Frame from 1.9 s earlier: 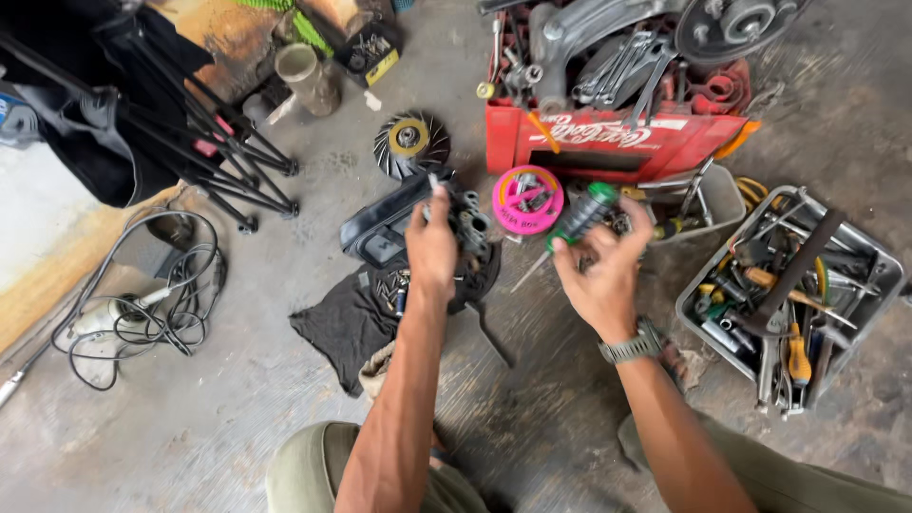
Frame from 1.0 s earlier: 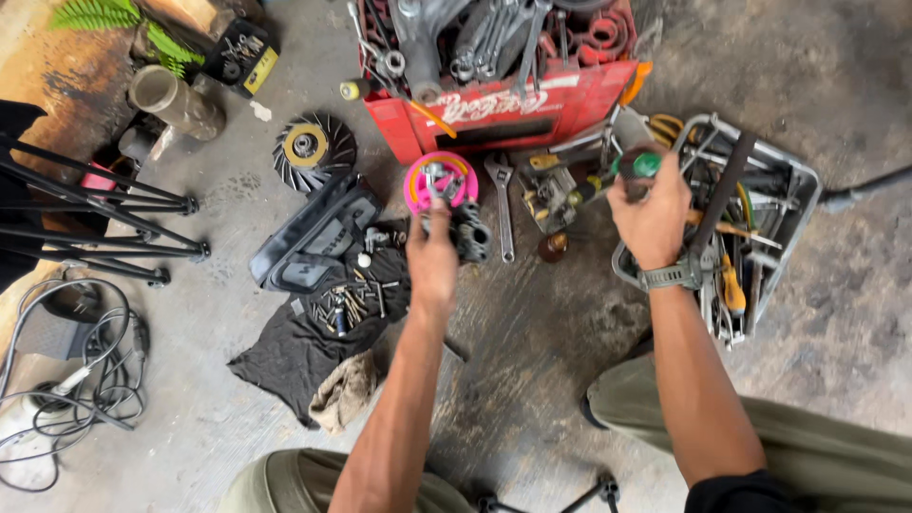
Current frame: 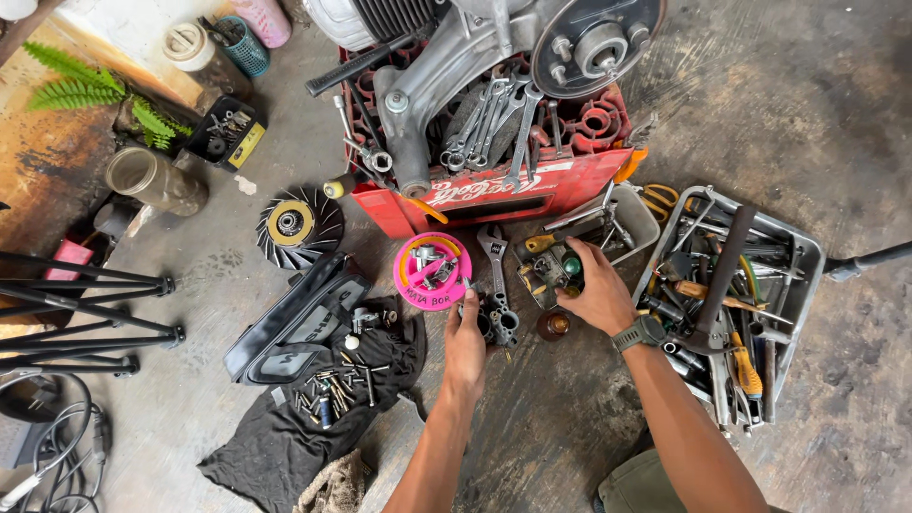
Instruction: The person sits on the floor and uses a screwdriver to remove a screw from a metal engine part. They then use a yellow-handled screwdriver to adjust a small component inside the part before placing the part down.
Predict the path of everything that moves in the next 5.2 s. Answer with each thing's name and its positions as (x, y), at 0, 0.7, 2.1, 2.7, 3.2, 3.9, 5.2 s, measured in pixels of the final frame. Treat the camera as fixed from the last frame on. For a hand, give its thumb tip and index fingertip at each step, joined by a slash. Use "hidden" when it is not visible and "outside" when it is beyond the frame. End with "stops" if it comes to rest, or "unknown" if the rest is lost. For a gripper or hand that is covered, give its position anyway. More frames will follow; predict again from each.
grey metal carburetor body: (496, 319) (485, 344) outside outside outside outside outside
yellow and black screwdriver: hidden (668, 244) outside outside outside outside outside
left hand: (468, 289)/(467, 296) (444, 309)/(480, 303) outside/(490, 490) outside/(508, 506) outside/(510, 511) outside/(520, 510) outside/(469, 495)
right hand: (558, 287)/(568, 236) (661, 240)/(683, 227) unknown

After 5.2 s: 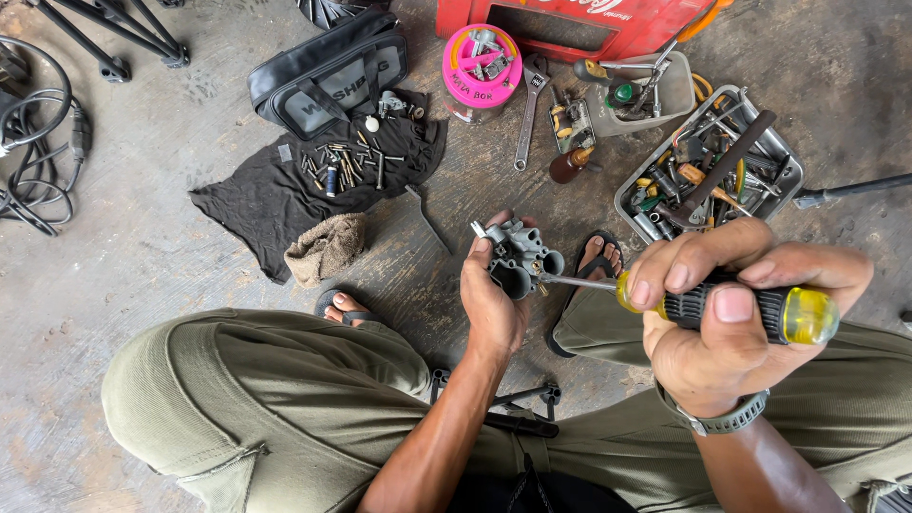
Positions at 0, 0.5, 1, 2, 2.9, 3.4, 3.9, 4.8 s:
yellow and black screwdriver: (712, 305) (700, 314) (695, 317) (654, 270) (657, 278) (665, 278) (653, 278) (650, 261)
right hand: (734, 290)/(772, 277) (722, 313)/(761, 294) (718, 314)/(758, 303) (643, 307)/(729, 233) (651, 316)/(701, 248) (671, 316)/(714, 246) (651, 313)/(699, 244) (662, 289)/(699, 237)

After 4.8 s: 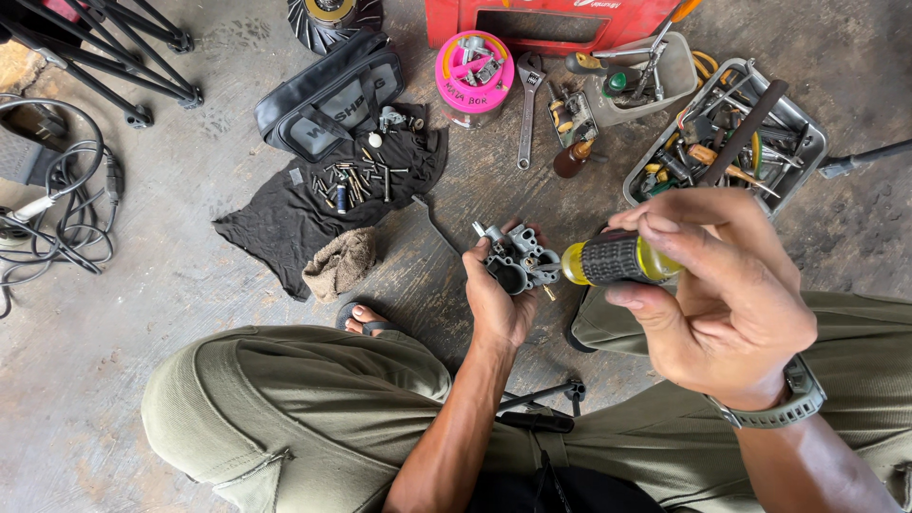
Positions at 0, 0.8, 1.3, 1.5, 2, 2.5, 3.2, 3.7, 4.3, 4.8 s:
yellow and black screwdriver: (616, 259) (614, 235) (623, 225) (625, 220) stops
right hand: (631, 285)/(658, 232) (608, 266)/(642, 197) (622, 252)/(668, 177) (634, 234)/(674, 153) (645, 226)/(671, 164) (637, 240)/(674, 163) (639, 234)/(663, 173) (629, 228)/(662, 177) (635, 232)/(663, 175) (628, 240)/(661, 175)

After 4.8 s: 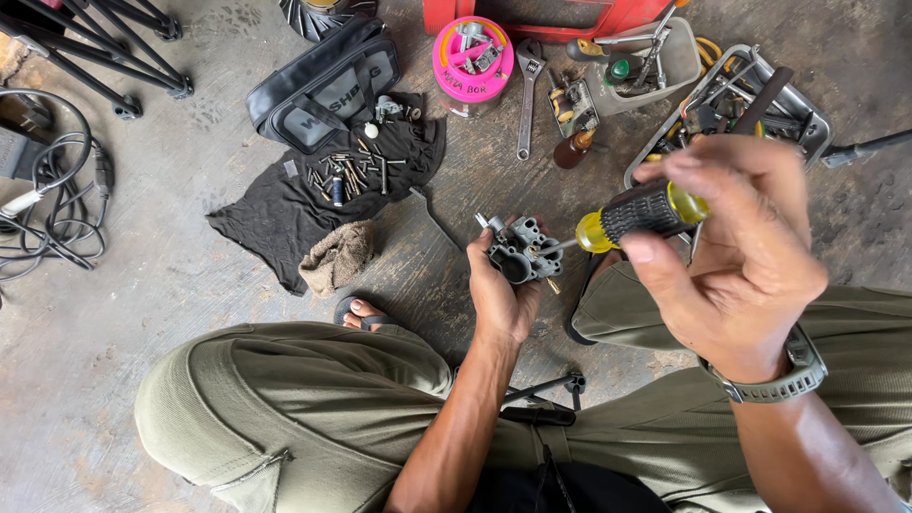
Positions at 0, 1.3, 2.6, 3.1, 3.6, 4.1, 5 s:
grey metal carburetor body: (523, 251) (518, 249) (514, 252) (521, 252) (522, 252) (508, 236) (489, 231)
yellow and black screwdriver: (638, 215) (617, 211) (616, 214) (626, 211) (625, 203) (713, 186) (557, 254)
left hand: (486, 234)/(517, 218) (484, 235)/(514, 217) (485, 230)/(516, 222) (488, 232)/(513, 229) (492, 230)/(515, 229) (475, 219)/(502, 206) (458, 222)/(482, 191)
right hand: (637, 237)/(674, 168) (599, 228)/(640, 154) (605, 216)/(616, 150) (607, 220)/(620, 160) (594, 225)/(638, 128) (715, 194)/(757, 133) (522, 245)/(524, 242)

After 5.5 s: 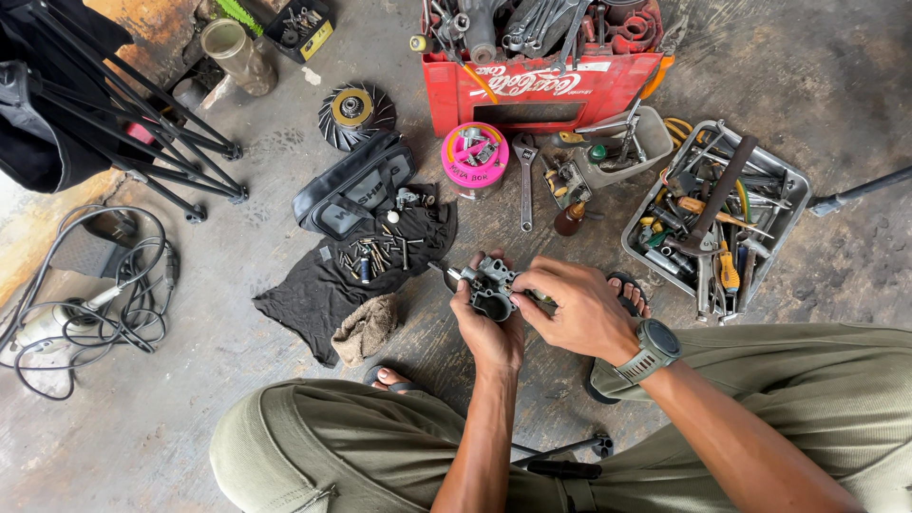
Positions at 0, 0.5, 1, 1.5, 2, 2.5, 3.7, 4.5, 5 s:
grey metal carburetor body: (490, 288) (490, 288) (491, 289) (498, 291) (499, 291) (498, 291) (483, 139) (487, 39) (512, 35)
yellow and black screwdriver: (543, 302) (539, 296) (541, 298) (543, 296) (544, 297) (544, 296) (631, 122) (698, 30) (691, 34)
small brass jet screw: hidden hidden hidden hidden hidden hidden (558, 133) outside (605, 4)
left hand: (462, 284)/(480, 255) (463, 286)/(477, 256) (464, 286)/(479, 256) (474, 287)/(492, 263) (475, 286)/(491, 261) (472, 286)/(491, 260) (441, 87)/(476, 105) outside outside
right hand: (518, 295)/(516, 296) (510, 300)/(516, 292) (515, 295)/(520, 294) (520, 295)/(529, 293) (522, 295)/(529, 292) (523, 297)/(525, 291) (585, 134)/(562, 117) (640, 12)/outside (625, 14)/(630, 3)

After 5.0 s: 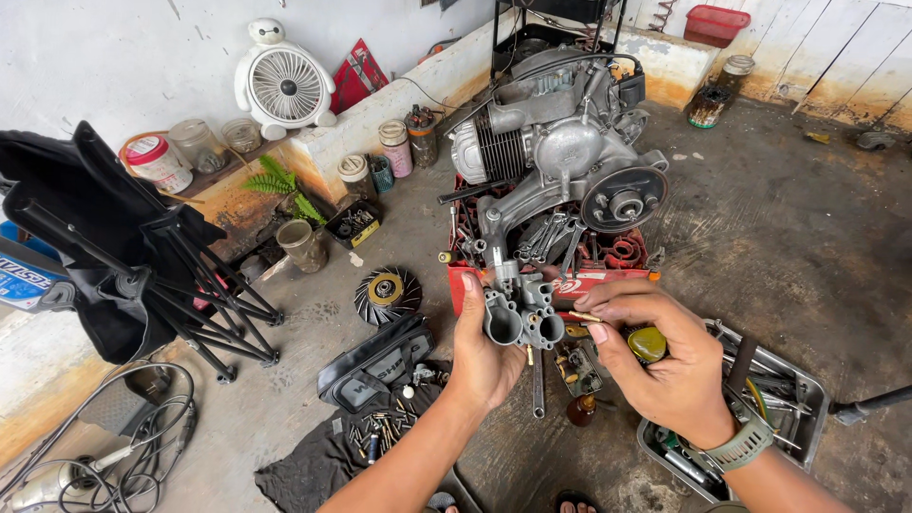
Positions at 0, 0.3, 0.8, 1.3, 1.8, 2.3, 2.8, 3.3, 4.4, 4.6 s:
grey metal carburetor body: (520, 311) (514, 318) (496, 319) (440, 330) (459, 346) (482, 364) (488, 374) (493, 379) (467, 346) (441, 340)
yellow and black screwdriver: (646, 346) (640, 358) (610, 347) (541, 349) (555, 370) (564, 384) (573, 379) (573, 372) (555, 349) (545, 358)
small brass jet screw: (583, 316) (578, 328) (551, 328) (511, 322) (523, 347) (540, 358) (523, 363) (527, 368) (513, 333) (516, 333)
left hand: (468, 275)/(533, 271) (464, 278)/(528, 270) (461, 282)/(504, 287) (424, 296)/(440, 293) (439, 318)/(460, 311) (441, 320)/(465, 309) (512, 370)/(507, 360) (512, 365)/(506, 363) (479, 329)/(470, 339) (441, 312)/(441, 324)
right hand: (597, 324)/(600, 319) (592, 336)/(594, 329) (568, 334)/(566, 322) (521, 324)/(516, 313) (537, 349)/(533, 340) (547, 358)/(543, 349) (535, 360)/(537, 362) (547, 362)/(529, 357) (520, 341)/(520, 330) (523, 340)/(521, 334)

